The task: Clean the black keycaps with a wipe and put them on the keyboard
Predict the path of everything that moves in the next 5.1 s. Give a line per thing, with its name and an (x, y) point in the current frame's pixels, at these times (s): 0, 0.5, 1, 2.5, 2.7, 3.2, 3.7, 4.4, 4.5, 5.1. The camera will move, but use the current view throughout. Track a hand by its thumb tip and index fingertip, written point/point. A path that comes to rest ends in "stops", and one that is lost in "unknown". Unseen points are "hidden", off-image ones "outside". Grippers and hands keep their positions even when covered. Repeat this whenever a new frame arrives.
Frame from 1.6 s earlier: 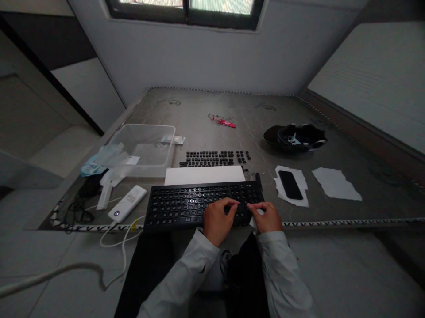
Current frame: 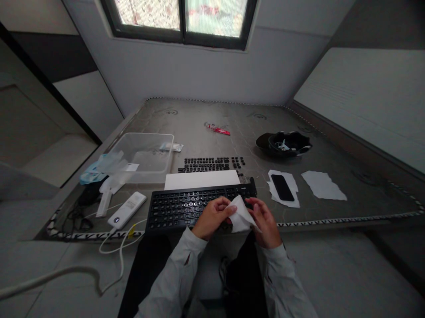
white cleaning wipe: (240, 215) (237, 215) (236, 224) (220, 210) (215, 209) (201, 194) (205, 195) (201, 194) (200, 194) (199, 184)
black keycap: hidden hidden hidden hidden hidden (243, 162) (243, 162) (242, 160) (241, 157) (203, 187)
left hand: (237, 208)/(234, 209) (223, 200)/(225, 204) (234, 227)/(238, 211) (209, 190)/(213, 196) (206, 188)/(210, 187) (202, 186)/(205, 186) (206, 186)/(208, 188) (200, 184)/(201, 186) (199, 184)/(201, 185) (186, 186)/(200, 187)
right hand: (255, 206)/(251, 199) (251, 208)/(246, 205) (239, 215)/(241, 215) (227, 196)/(221, 193) (222, 201)/(219, 200) (247, 173)/(245, 177) (246, 163)/(248, 163) (243, 162)/(246, 163) (241, 159)/(243, 160) (205, 188)/(207, 188)

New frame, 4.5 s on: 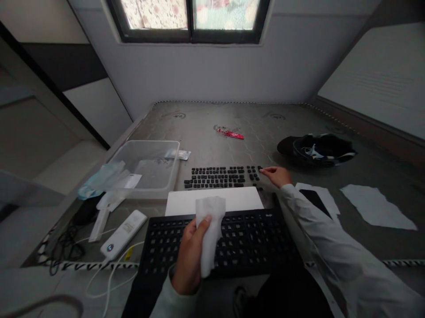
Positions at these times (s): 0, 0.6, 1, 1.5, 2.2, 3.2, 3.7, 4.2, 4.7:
white cleaning wipe: (211, 231) (209, 226) (211, 227) (220, 241) (215, 235) (221, 237) (221, 236) (213, 245) (221, 237)
black keycap: (260, 169) (215, 226) hidden hidden hidden hidden hidden hidden hidden
left hand: (209, 217)/(212, 214) (188, 233)/(211, 229) (214, 224)/(215, 217) (209, 224)/(215, 218) (207, 225)/(205, 221) (217, 231)/(217, 225) (221, 233)/(215, 222) (205, 226)/(209, 228) (207, 226)/(209, 220)
right hand: (261, 172)/(263, 172) (219, 234)/(220, 229) (221, 237)/(210, 234) (227, 222)/(219, 210) (219, 224)/(215, 228) (222, 224)/(218, 228) (221, 223)/(218, 229) (211, 233)/(214, 232) (224, 223)/(216, 219)

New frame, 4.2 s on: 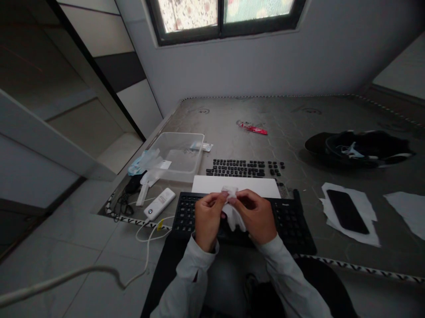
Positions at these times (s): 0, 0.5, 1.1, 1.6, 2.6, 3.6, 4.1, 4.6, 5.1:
white cleaning wipe: (232, 209) (238, 205) (241, 209) (232, 208) (233, 204) (252, 192) (292, 237) (300, 247) (302, 251)
black keycap: hidden hidden hidden hidden (234, 194) (231, 195) (258, 210) (276, 225) (279, 220)
left hand: (227, 195)/(229, 198) (227, 195)/(229, 193) (234, 200)/(234, 198) (227, 196)/(230, 193) (226, 194)/(229, 189) (231, 196)/(228, 193) (258, 216)/(258, 208) (274, 230)/(274, 226) (273, 230)/(273, 227)
right hand: (231, 200)/(233, 201) (242, 194)/(235, 192) (241, 201)/(237, 198) (233, 202)/(233, 195) (236, 201)/(233, 194) (257, 189)/(259, 190) (285, 224)/(280, 214) (282, 226)/(279, 221) (284, 222)/(283, 220)

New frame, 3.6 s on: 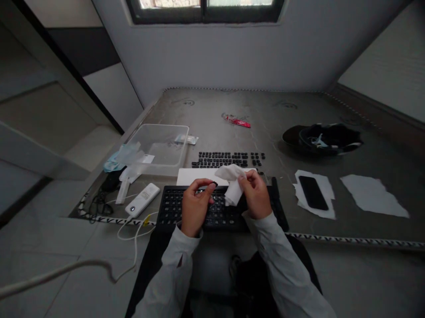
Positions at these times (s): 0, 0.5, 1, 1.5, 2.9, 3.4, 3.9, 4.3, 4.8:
white cleaning wipe: (234, 181) (269, 219) (275, 226) (277, 230) (275, 218) (274, 217) (273, 218) (272, 227) (272, 226)
black keycap: (214, 185) (240, 197) (256, 210) (259, 205) stops
left hand: (214, 186)/(212, 183) (240, 202)/(240, 196) (254, 215)/(254, 211) (253, 214)/(253, 212) (249, 210)/(250, 209) stops
right hand: (239, 178)/(241, 179) (263, 207)/(259, 200) (261, 210)/(259, 206) (263, 207)/(262, 205) stops

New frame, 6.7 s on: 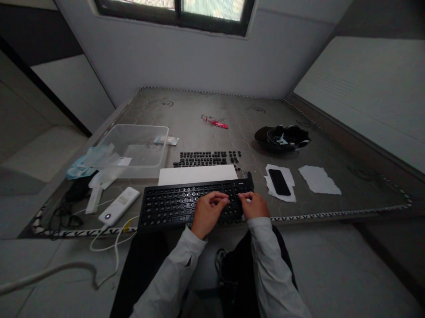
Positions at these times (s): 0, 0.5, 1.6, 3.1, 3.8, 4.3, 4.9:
white cleaning wipe: (245, 215) (244, 215) (248, 213) (250, 208) (236, 199) (224, 205) (203, 196)
left hand: (227, 200)/(228, 198) (226, 199)/(227, 198) (227, 200)/(227, 198) (231, 203)/(231, 202) (231, 201)/(230, 195) (211, 188)/(214, 187) (198, 183)/(200, 180)
right hand: (241, 195)/(241, 198) (242, 195)/(242, 198) (241, 197)/(239, 197) (239, 197)/(243, 198) (240, 196)/(248, 176) (232, 198)/(231, 182) (251, 164)/(251, 165)

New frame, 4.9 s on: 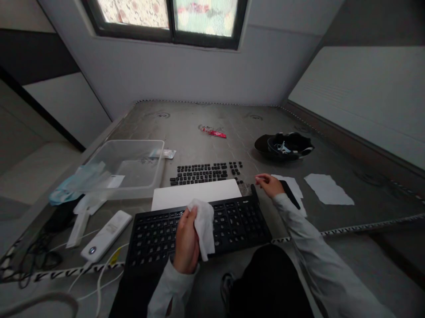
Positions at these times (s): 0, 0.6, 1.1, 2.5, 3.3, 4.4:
white cleaning wipe: (204, 225) (202, 220) hidden (204, 216) (206, 216) (205, 211)
right hand: (255, 178)/(255, 179) (243, 168)/(243, 164) (243, 166)/(244, 166) (211, 220)/(201, 220) (207, 215)/(201, 211) (206, 211)/(204, 219)

